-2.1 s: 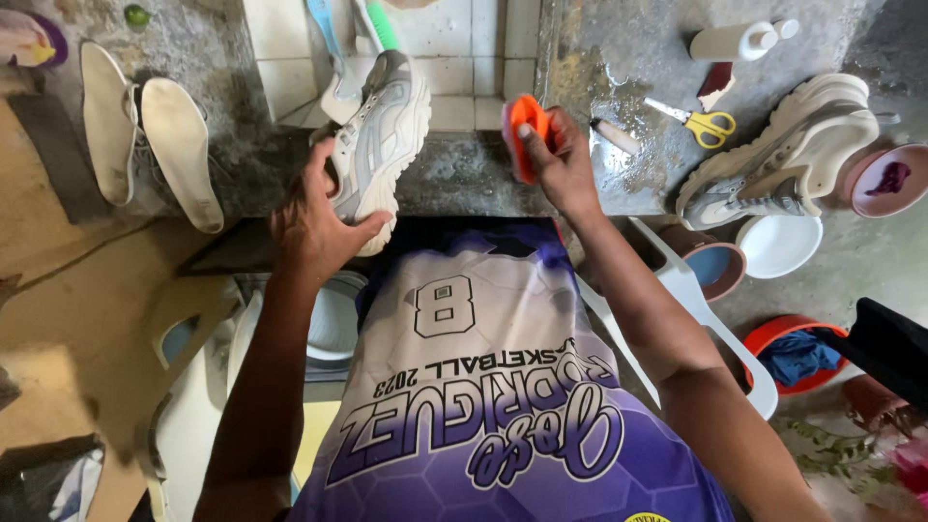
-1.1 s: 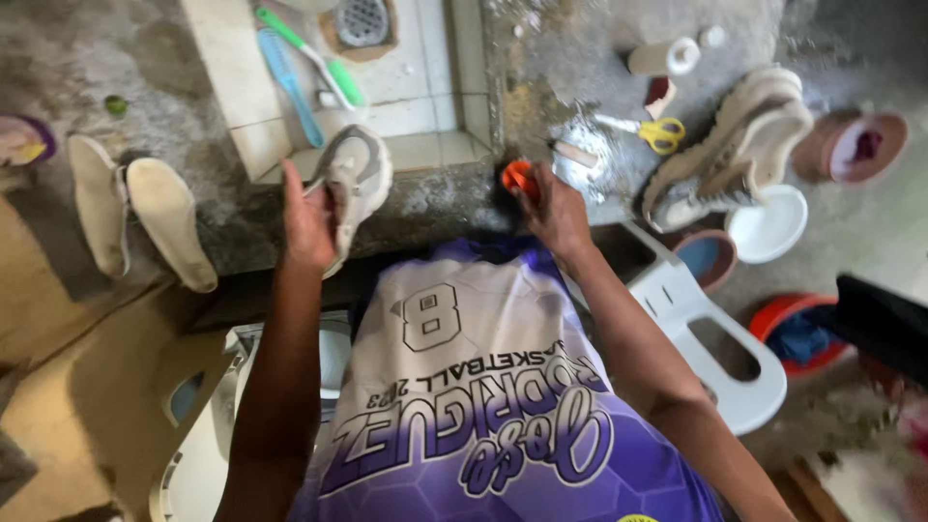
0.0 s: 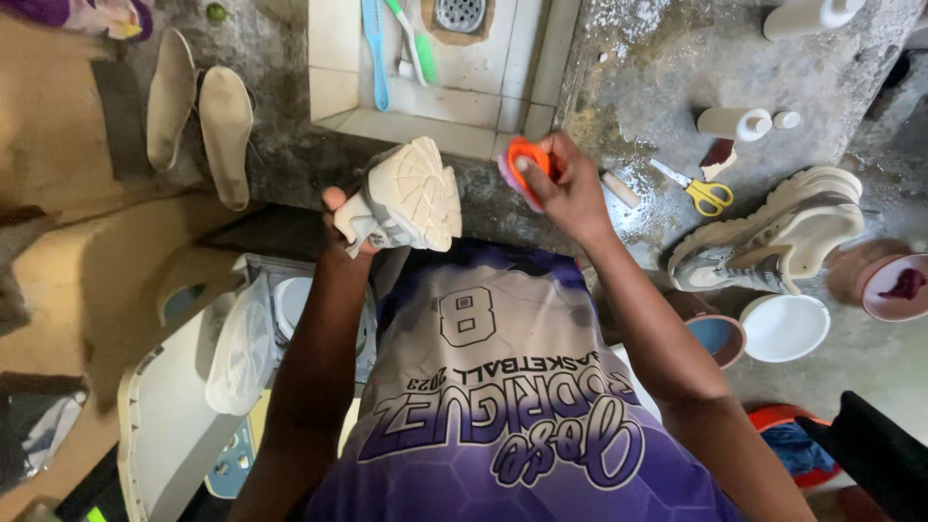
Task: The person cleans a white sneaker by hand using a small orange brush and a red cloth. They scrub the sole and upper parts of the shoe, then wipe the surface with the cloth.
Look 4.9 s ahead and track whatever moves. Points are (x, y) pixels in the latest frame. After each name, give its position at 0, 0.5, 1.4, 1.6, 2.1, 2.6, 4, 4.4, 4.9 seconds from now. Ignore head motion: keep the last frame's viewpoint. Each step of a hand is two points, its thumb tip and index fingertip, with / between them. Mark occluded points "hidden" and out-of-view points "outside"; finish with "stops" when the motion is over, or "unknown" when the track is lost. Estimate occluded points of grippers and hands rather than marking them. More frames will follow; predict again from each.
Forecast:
white and grey sneaker: (403, 199) (397, 190) (413, 203) (419, 206) (442, 206) (446, 212) (457, 204) (440, 201) (447, 183)
small orange scrub brush: (526, 168) (559, 173) (608, 207) stops
small red cloth: (718, 157) (718, 157) (752, 164) (689, 202) (494, 179) (477, 189) (469, 174) (457, 194) (475, 124)
left hand: (330, 185)/(399, 163) (339, 183)/(396, 162) (396, 242)/(392, 166) (423, 245)/(399, 163) (448, 264)/(435, 145) (469, 265)/(452, 160) (476, 256)/(452, 151) (464, 244)/(439, 135) (456, 226)/(432, 110)
right hand: (520, 163)/(531, 163) (540, 200)/(558, 176) (739, 167)/(752, 171) (685, 208)/(697, 206) (498, 176)/(488, 167) (474, 178)/(470, 172) (463, 180)/(462, 178) (448, 163)/(448, 156) (474, 127)/(476, 118)

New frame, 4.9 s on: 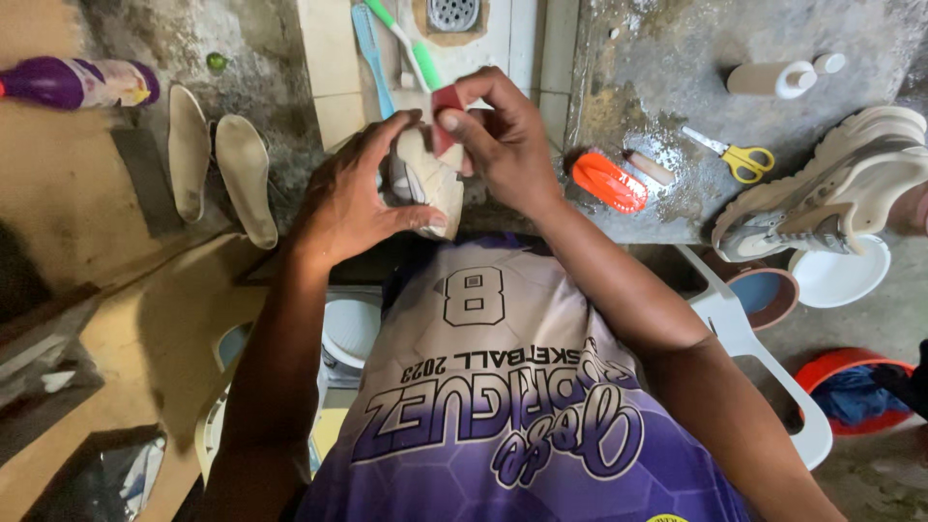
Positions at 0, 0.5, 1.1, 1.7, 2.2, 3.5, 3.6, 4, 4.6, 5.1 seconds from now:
white and grey sneaker: (429, 180) (424, 185) (412, 174) (408, 192) (419, 199) (441, 215) (443, 216) (451, 225) (437, 219) (399, 222)
small red cloth: (445, 116) (422, 159) (432, 136) (398, 167) (429, 152) (489, 208) (463, 226) (457, 198) (445, 225) (393, 188)
left hand: (443, 222)/(405, 107) (439, 212)/(402, 99) (418, 208)/(381, 105) (412, 209)/(376, 105) (438, 249)/(405, 144) (471, 264)/(426, 168) (471, 264)/(431, 170) (485, 265)/(436, 179) (473, 260)/(429, 170) (421, 261)/(375, 167)
right hand: (447, 120)/(449, 110) (422, 125)/(426, 122) (432, 126)/(429, 134) (390, 135)/(389, 131) (439, 145)/(435, 150) (487, 196)/(488, 194) (473, 202)/(475, 201) (460, 179)/(470, 185) (453, 207)/(454, 208) (403, 183)/(401, 180)

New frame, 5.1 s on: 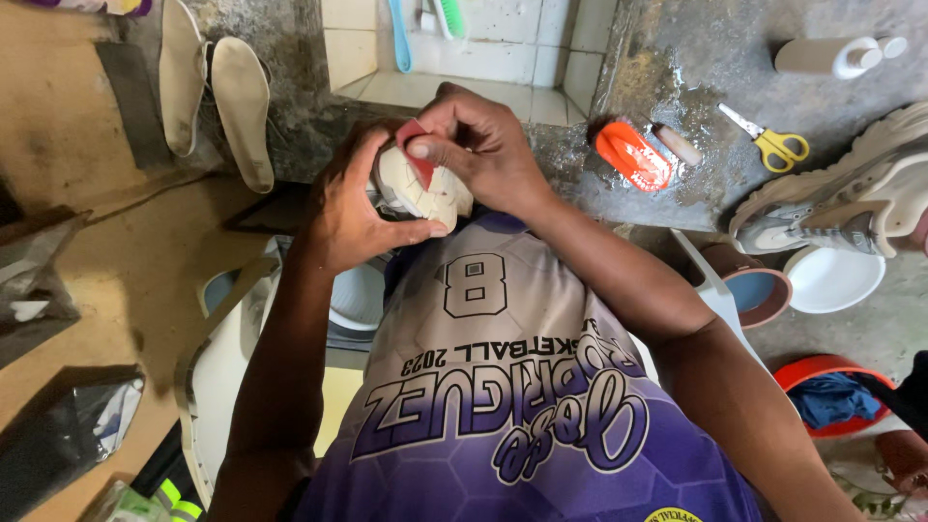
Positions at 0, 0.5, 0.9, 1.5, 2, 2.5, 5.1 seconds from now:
white and grey sneaker: (420, 188) (428, 190) (413, 162) (419, 167) (418, 172) (417, 163) (428, 169)
small red cloth: (416, 151) (425, 151) (430, 121) (436, 116) (404, 161) (397, 136) hidden
left hand: (441, 233)/(396, 124) (437, 238)/(402, 135) (416, 227)/(399, 112) (414, 221)/(401, 108) (417, 206)/(402, 93) (424, 201)/(404, 88) (464, 215)/(417, 91)
right hand: (429, 146)/(426, 141) (417, 142)/(412, 138) (429, 117)/(432, 116) (406, 123)/(405, 115) (399, 135)/(399, 130) (408, 134)/(417, 129) unknown

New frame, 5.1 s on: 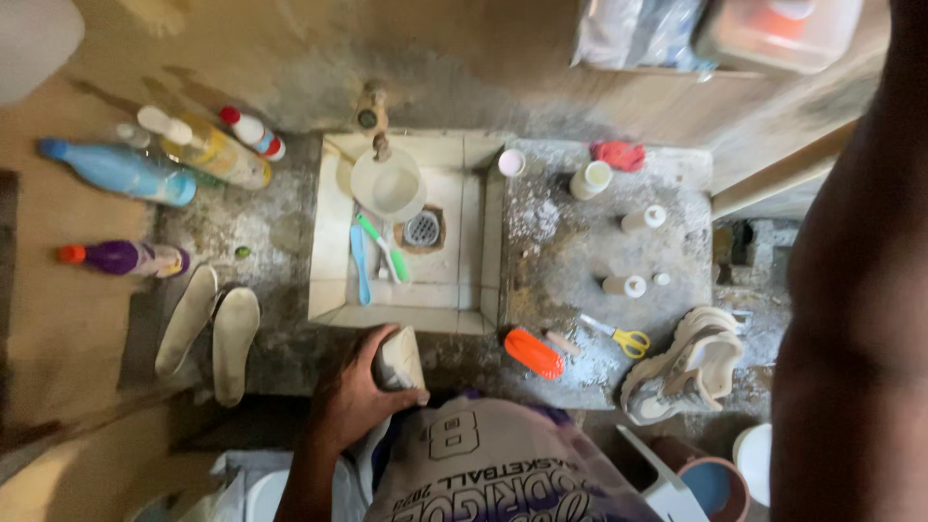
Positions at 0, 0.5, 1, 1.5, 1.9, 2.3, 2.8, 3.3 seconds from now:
white and grey sneaker: (399, 365) (434, 333) (406, 332) (359, 320) (382, 309) (412, 313) (372, 349) (383, 337)
left hand: (424, 394)/(392, 319) (404, 360)/(388, 323) (382, 336)/(405, 335) (406, 359)/(404, 343) (427, 369)/(421, 343) (425, 342)/(405, 322) (429, 370)/(426, 348) (374, 335)/(342, 300)

